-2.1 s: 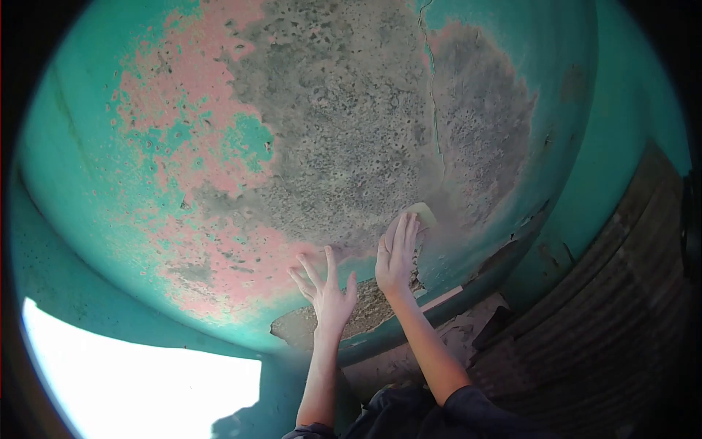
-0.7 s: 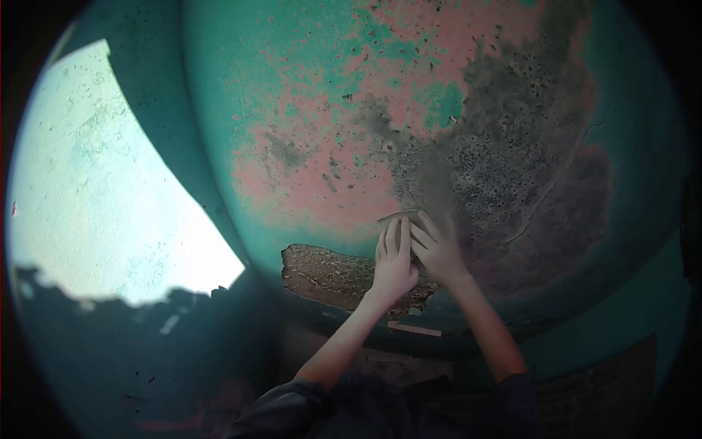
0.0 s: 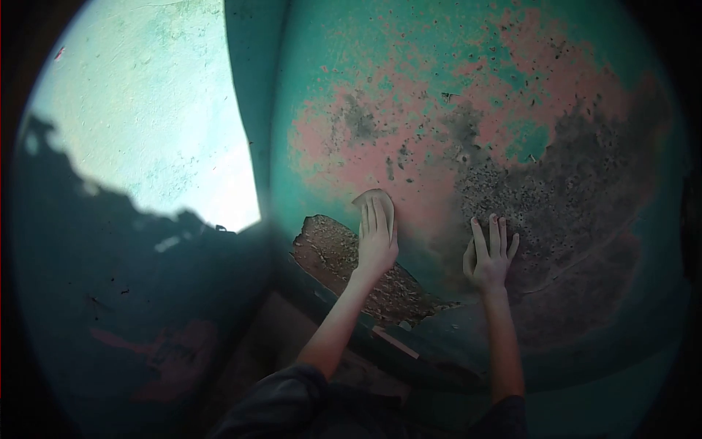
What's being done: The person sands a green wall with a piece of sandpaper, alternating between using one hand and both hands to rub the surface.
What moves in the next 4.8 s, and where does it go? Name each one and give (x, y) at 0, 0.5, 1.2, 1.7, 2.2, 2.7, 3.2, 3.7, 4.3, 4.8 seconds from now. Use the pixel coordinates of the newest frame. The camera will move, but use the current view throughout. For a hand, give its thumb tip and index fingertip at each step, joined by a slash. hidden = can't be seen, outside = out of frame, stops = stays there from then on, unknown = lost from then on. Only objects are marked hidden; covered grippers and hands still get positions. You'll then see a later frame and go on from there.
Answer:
piece of sandpaper: (375, 211) (345, 204) (364, 227) (338, 205) (370, 228) (363, 221) (348, 208) (363, 221) (383, 237) (350, 210)
left hand: (397, 229)/(382, 202) (368, 210)/(348, 194) (376, 238)/(360, 217) (362, 215)/(341, 201) (392, 241)/(373, 223) (385, 229)/(364, 215) (369, 214)/(349, 202) unknown
right hand: (474, 245)/(475, 222) (435, 226)/(431, 204) (418, 207)/(413, 187) (420, 207)/(412, 189) (420, 207)/(413, 189) (464, 226)/(463, 207) (459, 227)/(459, 209) (458, 227)/(457, 210) (457, 230)/(457, 213) (458, 233)/(456, 219)

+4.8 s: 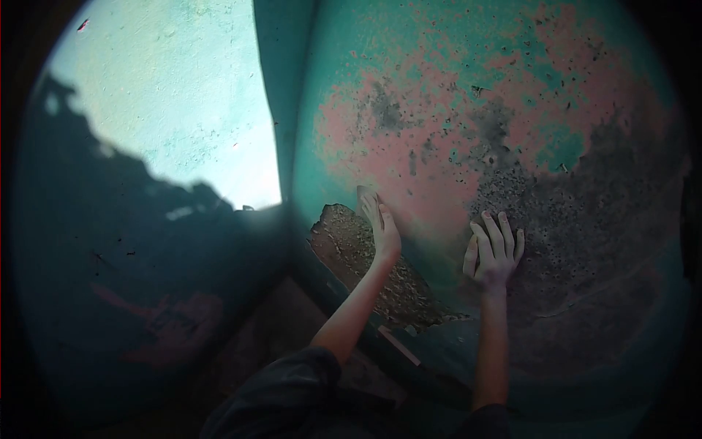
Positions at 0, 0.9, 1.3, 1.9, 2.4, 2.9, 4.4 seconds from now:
piece of sandpaper: (369, 202) (390, 230) (364, 207) (387, 229) (368, 212) (360, 192) (346, 177)
left hand: (390, 210)/(372, 197) (403, 238)/(385, 220) (385, 217)/(369, 203) (402, 239)/(386, 220) (393, 227)/(380, 207) (383, 203)/(364, 188) (361, 188)/(352, 172)

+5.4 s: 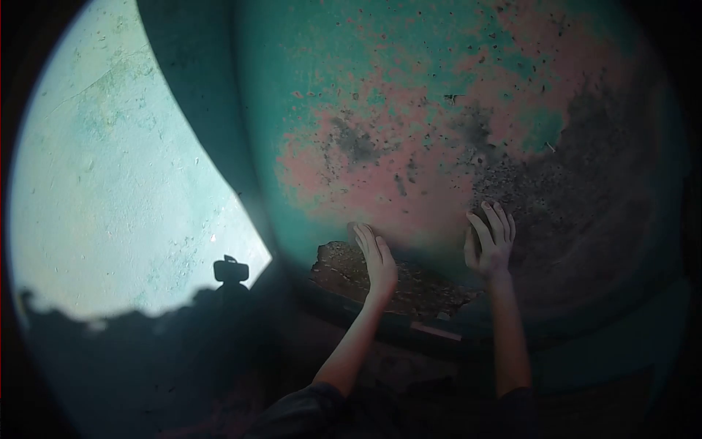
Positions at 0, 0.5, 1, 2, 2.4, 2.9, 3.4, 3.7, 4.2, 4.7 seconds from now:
piece of sandpaper: (363, 235) (418, 245) (455, 257) (481, 273) (483, 273) (482, 267) (482, 277) (474, 279) (468, 269) (466, 272)
left hand: (381, 237)/(362, 221) (437, 261)/(419, 235) (465, 285)/(446, 245) (474, 252)/(489, 225) (457, 226)/(463, 191) unknown
right hand: (473, 232)/(471, 214) (443, 262)/(445, 244) (476, 262)/(476, 249) (453, 275)/(483, 264) (456, 270)/(485, 264) (457, 266)/(485, 258) (460, 272)/(489, 270) (452, 275)/(477, 271) (442, 273)/(465, 257) (442, 275)/(460, 257)

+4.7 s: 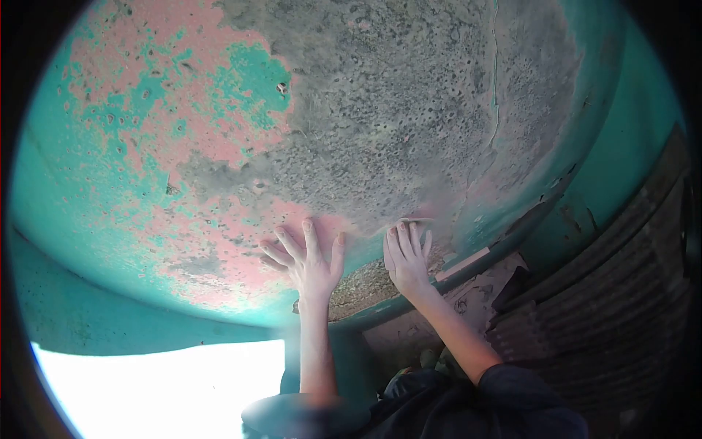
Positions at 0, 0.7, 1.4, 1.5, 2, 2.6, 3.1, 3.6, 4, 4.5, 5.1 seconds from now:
piece of sandpaper: (409, 234) (412, 221) (417, 214) (388, 221) (393, 225) (405, 223) (380, 218) (373, 220) (368, 231) (365, 214) (344, 216)
right hand: (392, 256)/(388, 230) (416, 229)/(386, 223) (426, 223)/(395, 223) (407, 231)/(372, 233) (409, 234)/(375, 235) (401, 241)/(377, 221) (372, 244)/(357, 213) (360, 245)/(348, 216) (354, 252)/(349, 222) (345, 244)/(338, 210) (330, 247)/(314, 212)

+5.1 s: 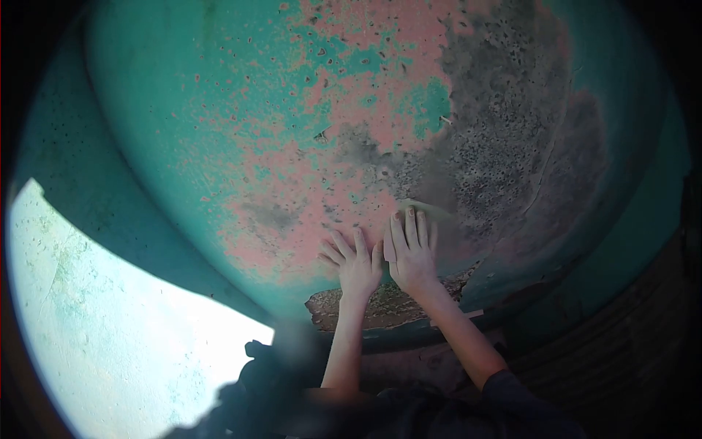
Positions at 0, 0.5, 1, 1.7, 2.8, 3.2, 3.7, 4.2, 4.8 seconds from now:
piece of sandpaper: (415, 226) (411, 219) (442, 182) (419, 206) (408, 198) (410, 206) (469, 192) (476, 173) (460, 150)
left hand: (379, 247)/(353, 226) (379, 246)/(355, 227) (379, 246)/(354, 228) (377, 245)/(355, 227) (377, 247)/(356, 228) (377, 252)/(356, 227) (385, 225)/(356, 202) (387, 225)/(355, 201) (399, 235)/(369, 210)
right hand: (391, 248)/(395, 214) (388, 243)/(389, 209) (410, 214)/(416, 173) (392, 233)/(395, 193) (386, 225)/(379, 183) (391, 236)/(384, 198) (439, 220)/(453, 178) (445, 205)/(470, 160) (425, 184)/(446, 130)

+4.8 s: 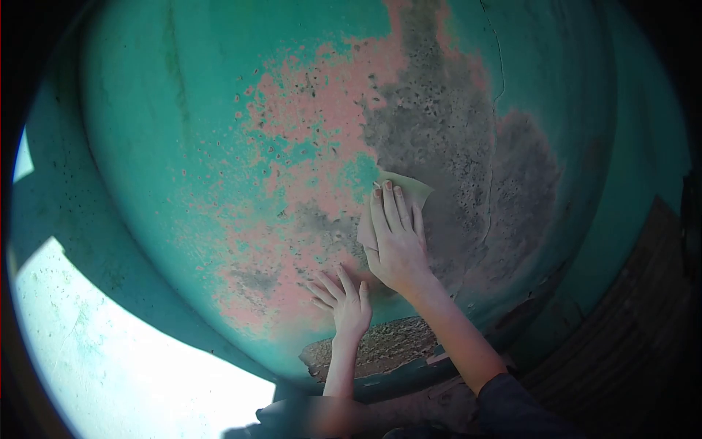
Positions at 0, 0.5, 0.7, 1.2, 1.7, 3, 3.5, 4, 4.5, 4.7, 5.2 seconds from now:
piece of sandpaper: (394, 205) (389, 224) (388, 223) (386, 219) (420, 249) (500, 260) (516, 251) (526, 217) (523, 142) (517, 158) (523, 117)
left hand: (365, 284)/(336, 266) (358, 268)/(339, 243) (361, 270)/(341, 247) (364, 270)/(342, 248) (366, 273)/(344, 251) (485, 262)/(473, 228) (475, 268)/(459, 235) (479, 261)/(459, 235) (456, 197)/(458, 165) (455, 180)/(456, 149) unknown
right hand: (370, 239)/(378, 192) (366, 259)/(375, 215) unknown

